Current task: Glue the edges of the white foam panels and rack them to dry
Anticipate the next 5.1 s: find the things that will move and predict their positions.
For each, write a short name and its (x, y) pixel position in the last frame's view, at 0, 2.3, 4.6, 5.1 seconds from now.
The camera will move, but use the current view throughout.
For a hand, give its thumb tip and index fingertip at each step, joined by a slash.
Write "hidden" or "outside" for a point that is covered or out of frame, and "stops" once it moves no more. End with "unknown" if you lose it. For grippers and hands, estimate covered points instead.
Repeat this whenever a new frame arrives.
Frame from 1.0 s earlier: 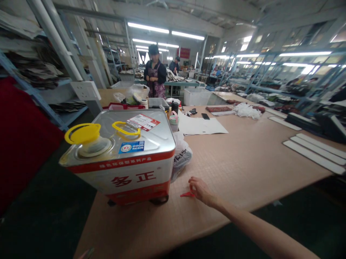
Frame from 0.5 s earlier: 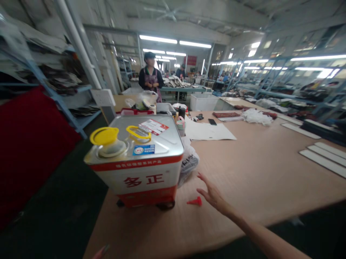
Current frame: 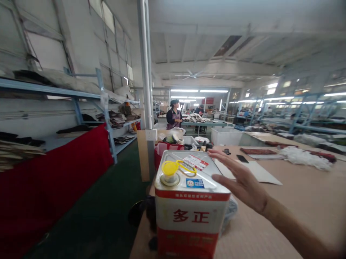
large metal glue can: (189, 201) (189, 201) outside outside
right hand: (211, 174)/(206, 155) (193, 149)/(192, 143) (135, 228)/(128, 224) outside

